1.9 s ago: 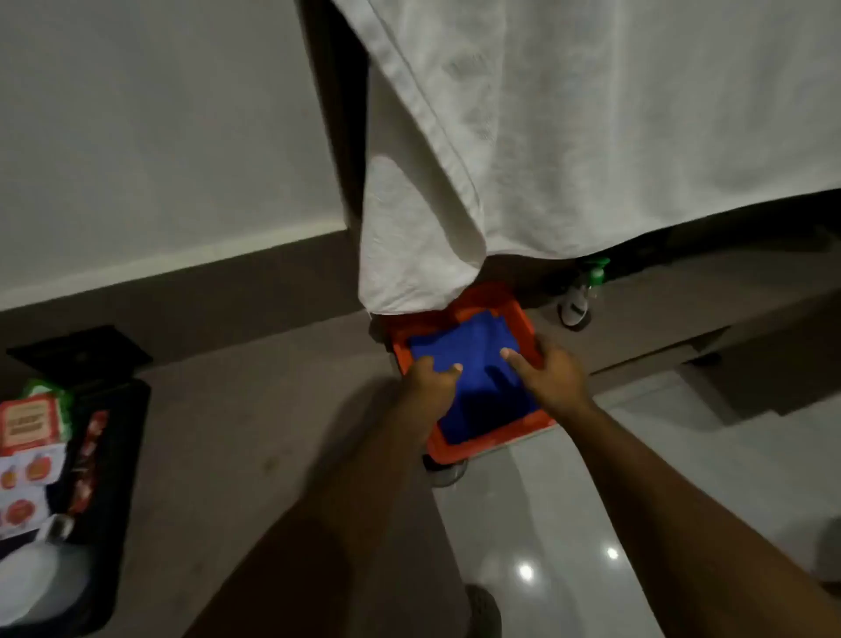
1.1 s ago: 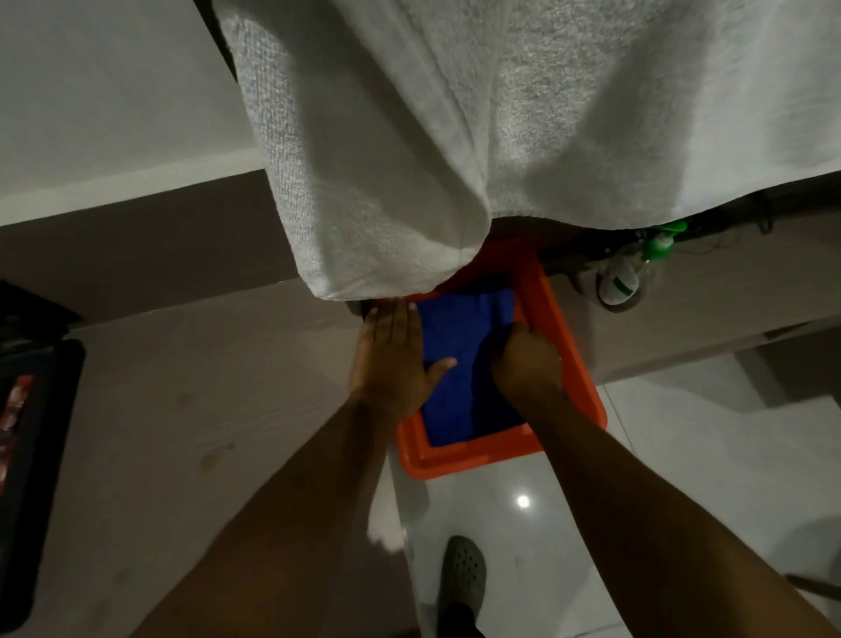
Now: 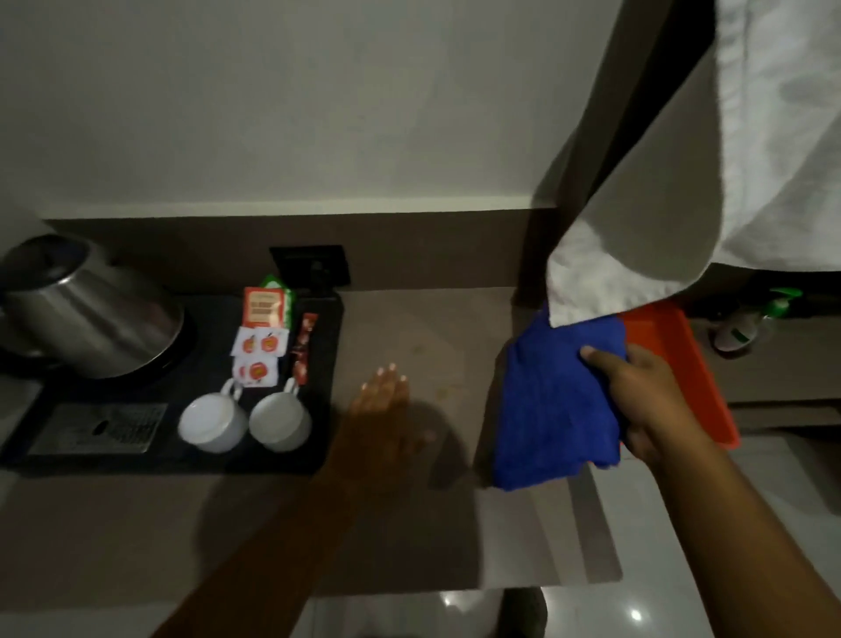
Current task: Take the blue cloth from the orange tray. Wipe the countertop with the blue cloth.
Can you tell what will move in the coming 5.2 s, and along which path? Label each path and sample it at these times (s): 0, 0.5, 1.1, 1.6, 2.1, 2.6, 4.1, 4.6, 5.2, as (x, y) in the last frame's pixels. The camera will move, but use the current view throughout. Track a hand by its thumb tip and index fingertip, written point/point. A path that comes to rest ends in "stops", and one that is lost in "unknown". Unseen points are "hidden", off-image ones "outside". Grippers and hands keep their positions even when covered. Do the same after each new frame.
blue cloth: (559, 399) (539, 469) (519, 489) (520, 492) (521, 464) (459, 438) (443, 477) (482, 415) (411, 387)
left hand: (431, 429)/(400, 390) (315, 521)/(298, 464) (307, 515)/(239, 484) (302, 521)/(235, 483) (304, 515)/(227, 481) (300, 515)/(226, 476) (347, 521)/(274, 494) (344, 486)/(253, 483) (344, 477)/(252, 479)
right hand: (577, 349)/(576, 351) (497, 484)/(521, 445) (465, 506)/(491, 457) (467, 495)/(507, 455) (474, 469)/(505, 422) (413, 455)/(432, 403) (394, 507)/(404, 446) (435, 437)/(453, 388) (361, 416)/(360, 362)

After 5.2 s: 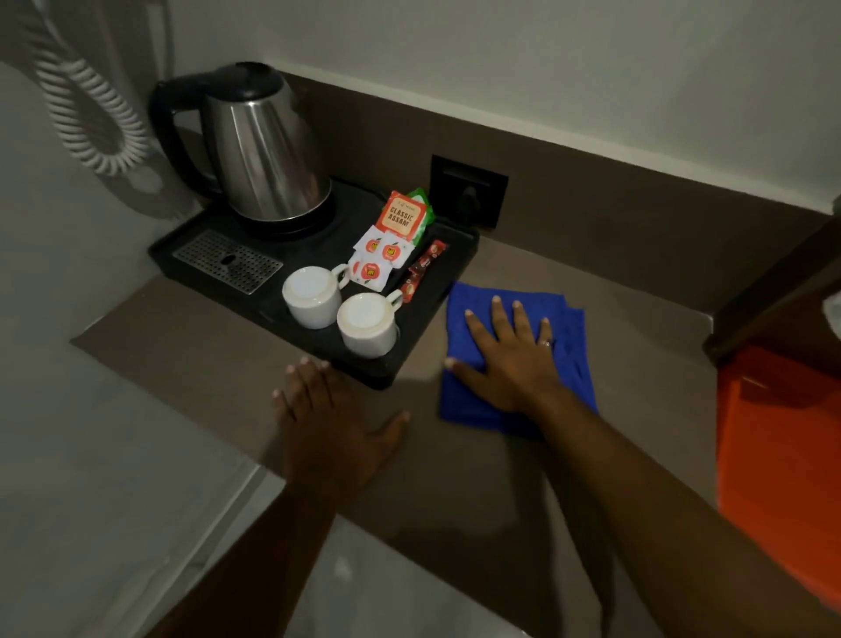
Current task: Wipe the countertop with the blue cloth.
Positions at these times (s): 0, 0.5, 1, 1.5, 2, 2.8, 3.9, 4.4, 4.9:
blue cloth: (515, 358) (572, 384) (609, 317) (581, 429) (620, 393) (540, 297) (610, 497) (563, 528) (565, 537)
left hand: (406, 410)/(322, 365) (408, 408)/(323, 375) (407, 414)/(323, 358) (410, 414)/(323, 363) (412, 412)/(323, 371) (406, 416)/(324, 365) (398, 426)/(327, 379) (398, 431)/(329, 379) (398, 481)/(355, 431)
right hand: (450, 359)/(471, 308) (506, 378)/(539, 333) (559, 316)/(570, 278) (513, 417)/(552, 370) (556, 365)/(603, 339) (481, 279)/(527, 262) (537, 446)/(596, 419) (484, 501)/(528, 439) (509, 510)/(580, 459)

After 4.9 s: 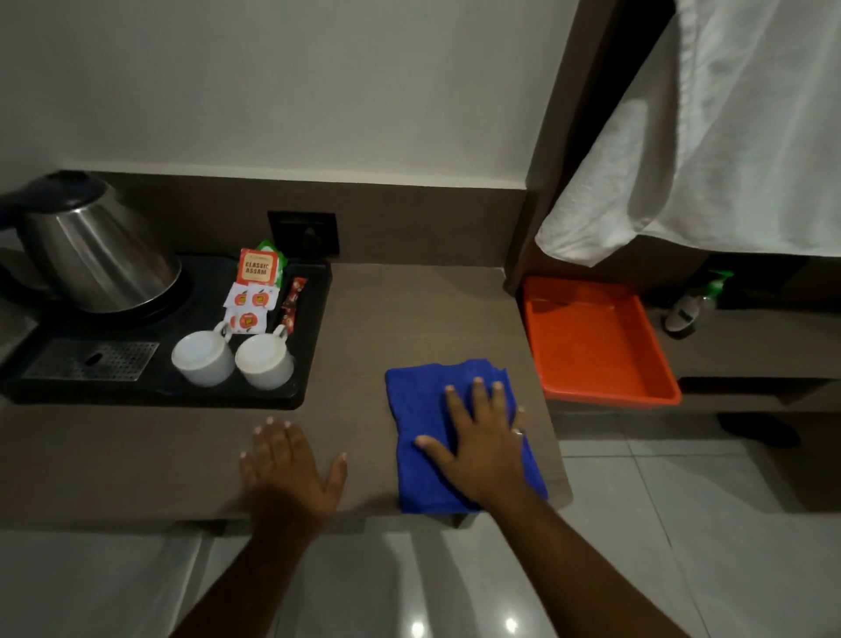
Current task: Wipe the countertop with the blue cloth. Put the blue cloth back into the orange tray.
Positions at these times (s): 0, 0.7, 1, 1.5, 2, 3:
blue cloth: (460, 434) (508, 412) (596, 350) (582, 339) stops
left hand: (339, 464)/(288, 450) (419, 414)/(387, 371) (484, 391)/(461, 344) (521, 361)/(499, 328) stops
right hand: (420, 434)/(452, 384) (486, 410)/(489, 387) (616, 336)/(604, 343) (546, 338)/(559, 325) (540, 330)/(563, 308) (538, 337)/(549, 314)

